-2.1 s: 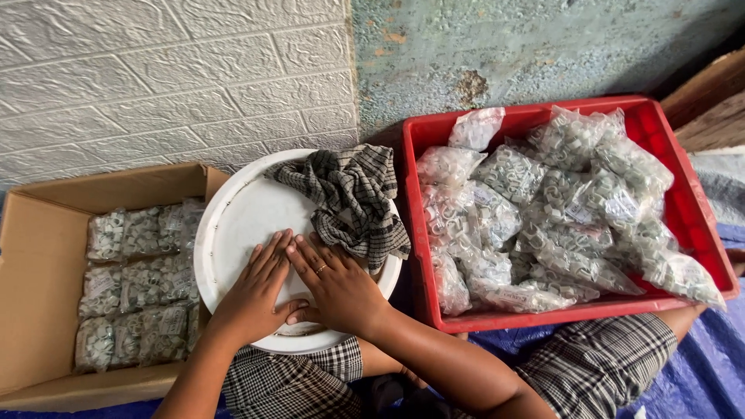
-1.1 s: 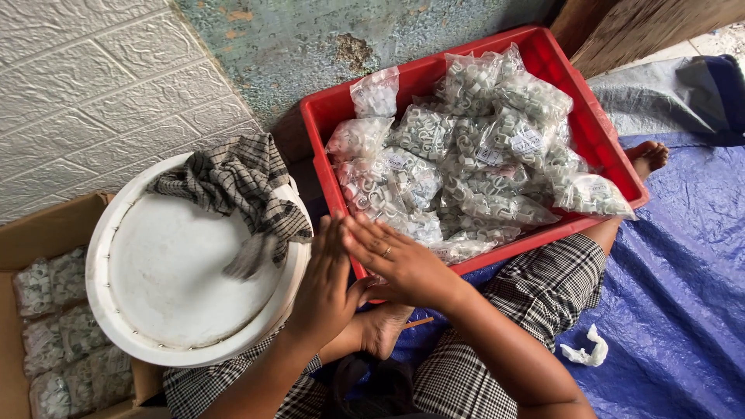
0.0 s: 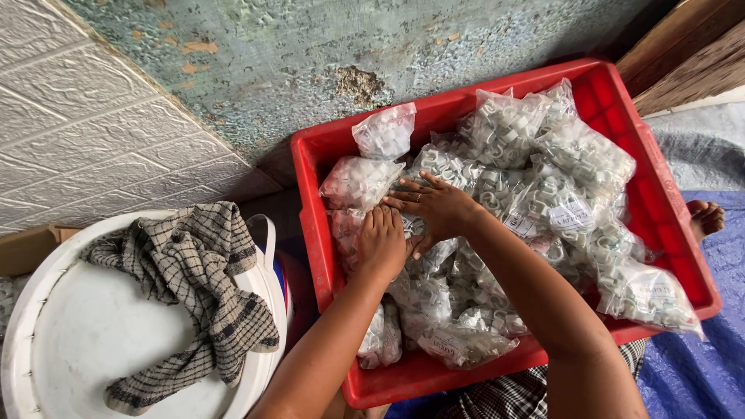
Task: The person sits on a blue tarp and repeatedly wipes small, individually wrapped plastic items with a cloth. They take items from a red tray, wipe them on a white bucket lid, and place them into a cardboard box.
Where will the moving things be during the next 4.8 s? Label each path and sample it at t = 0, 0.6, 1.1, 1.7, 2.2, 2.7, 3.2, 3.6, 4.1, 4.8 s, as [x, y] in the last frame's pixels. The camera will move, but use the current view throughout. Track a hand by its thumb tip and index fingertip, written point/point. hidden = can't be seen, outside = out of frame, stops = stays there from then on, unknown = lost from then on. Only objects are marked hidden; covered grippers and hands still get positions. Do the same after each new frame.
clear bag of white clips: [419, 242] [414, 240] [413, 236] [421, 234] [424, 240] [423, 247] [361, 276] [228, 326] [196, 302] [160, 343]
left hand: [409, 235]/[393, 209] [412, 246]/[403, 214] [421, 252]/[405, 218] [413, 255]/[413, 195] [414, 251]/[413, 200] [419, 264]/[416, 203] [370, 290]/[363, 210] [261, 329]/[257, 219] [228, 321]/[223, 217] [244, 295]/[193, 234]
right hand: [418, 264]/[386, 200] [415, 283]/[404, 203] [438, 265]/[387, 196] [440, 268]/[423, 196] [437, 275]/[424, 204] [434, 275]/[425, 207] [378, 299]/[375, 210] [281, 339]/[273, 226] [245, 315]/[246, 215] [227, 340]/[201, 234]

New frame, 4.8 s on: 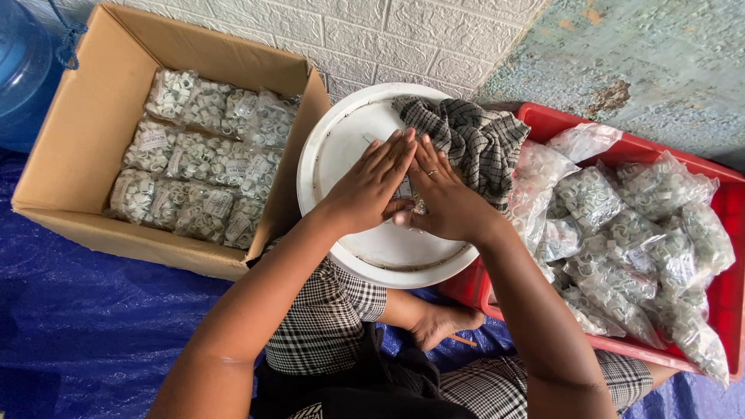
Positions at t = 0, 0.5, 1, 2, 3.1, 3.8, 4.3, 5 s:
clear bag of white clips: [406, 193] [381, 214] [377, 193] [378, 187] [369, 182] [373, 185] [369, 182] [363, 204]
left hand: [409, 201]/[417, 141] [379, 208]/[375, 156] [376, 207]/[384, 169] [370, 227]/[349, 159] [383, 230]/[356, 157] [385, 248]/[357, 155] [385, 227]/[358, 156] [381, 231]/[347, 154]
right hand: [393, 225]/[407, 145] [369, 209]/[375, 161] [407, 233]/[383, 194] [383, 220]/[359, 211] [381, 277]/[365, 208] [380, 286]/[369, 211] [368, 243]/[369, 187] [344, 198]/[350, 181]

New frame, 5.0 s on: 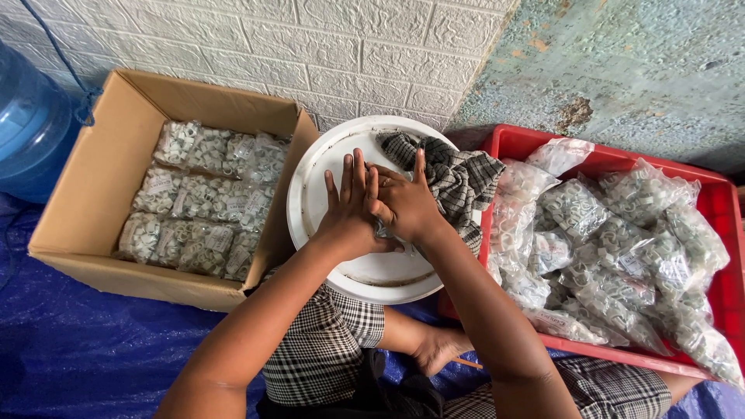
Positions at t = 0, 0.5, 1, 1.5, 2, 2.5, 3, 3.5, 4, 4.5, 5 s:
clear bag of white clips: [383, 215] [389, 205] [386, 204] [391, 198] [393, 200] [388, 199] [387, 213] [383, 208] [388, 211] [389, 202] [389, 204]
left hand: [398, 243]/[373, 165] [397, 240]/[373, 161] [397, 250]/[374, 166] [385, 210]/[376, 168] [383, 204]/[379, 168] [396, 224]/[379, 172] [396, 245]/[379, 169] [397, 243]/[372, 170] [397, 242]/[381, 168] [394, 239]/[384, 167] [390, 241]/[387, 170]
right hand: [366, 208]/[373, 191] [379, 251]/[387, 186] [375, 256]/[388, 197] [375, 253]/[383, 211] [361, 279]/[364, 256] [389, 221]/[402, 189] [384, 194]/[376, 185] [367, 235]/[368, 181] [379, 207]/[394, 158] [383, 231]/[402, 175] [381, 229]/[403, 174]

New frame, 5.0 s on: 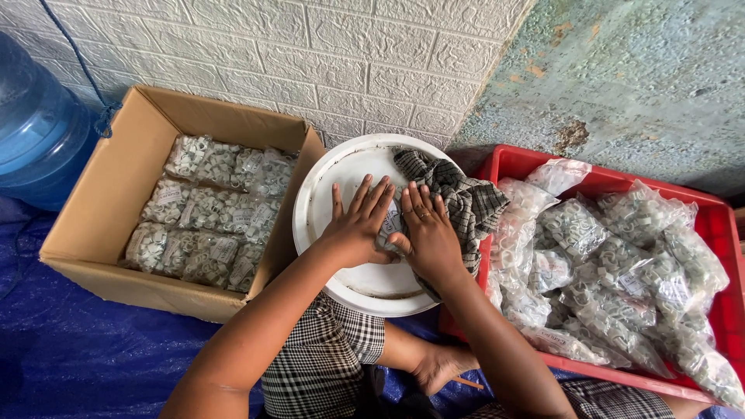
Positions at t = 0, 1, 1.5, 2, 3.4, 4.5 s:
left hand: [393, 255]/[390, 187] [388, 257]/[390, 188] [401, 271]/[392, 189] [395, 266]/[389, 189] [392, 226]/[393, 189] [386, 249]/[359, 186]
right hand: [384, 242]/[406, 191] [370, 277]/[393, 216] [386, 314]/[396, 241] [381, 307]/[392, 234] [395, 254]/[393, 233] [377, 219]/[370, 198]

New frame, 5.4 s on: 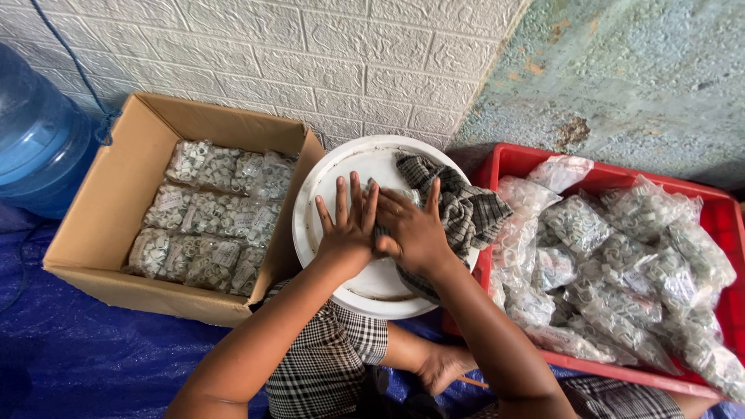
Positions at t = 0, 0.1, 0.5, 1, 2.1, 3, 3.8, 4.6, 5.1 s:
clear bag of white clips: [380, 221] [379, 217] [388, 226] [389, 220] [387, 214] [385, 221] [403, 182] [389, 226] [392, 217]
left hand: [392, 244]/[372, 184] [390, 244]/[370, 183] [401, 244]/[384, 189] [397, 249]/[384, 194] [380, 243]/[385, 190] [393, 238]/[385, 186] [376, 166]/[385, 160] [394, 279]/[381, 203] [403, 231]/[389, 197]
right hand: [371, 256]/[373, 210] [359, 230]/[371, 193] [379, 250]/[404, 192] [383, 249]/[418, 194] [361, 283]/[385, 213] [386, 230]/[396, 180] [400, 201]/[403, 151] [382, 277]/[386, 203] [389, 260]/[385, 211]

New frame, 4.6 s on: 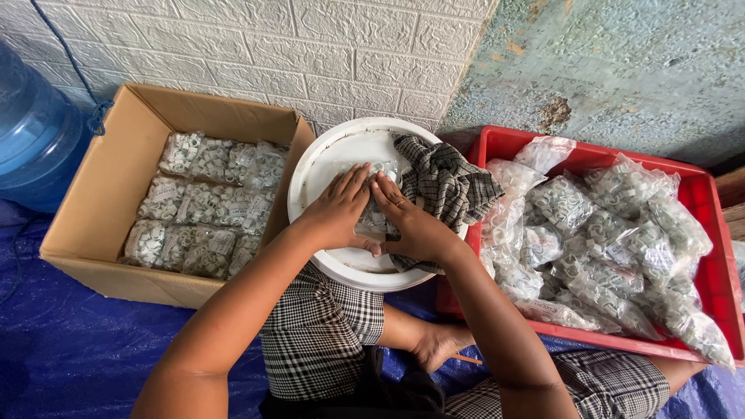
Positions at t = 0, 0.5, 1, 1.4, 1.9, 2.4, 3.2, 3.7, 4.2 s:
left hand: [383, 253]/[368, 183] [389, 206]/[376, 178] [391, 212]/[377, 180] [358, 219]/[391, 174] [380, 235]/[392, 175] [383, 238]/[391, 180] [364, 218]/[392, 180] [357, 213]/[388, 186] [362, 214]/[387, 184]
right hand: [371, 253]/[372, 183] [377, 235]/[372, 189] [378, 230]/[383, 213] [386, 222]/[382, 217] [385, 228]/[387, 217] [387, 224]/[384, 216] [388, 225]/[387, 212] [394, 232]/[387, 221] [389, 233]/[392, 225]

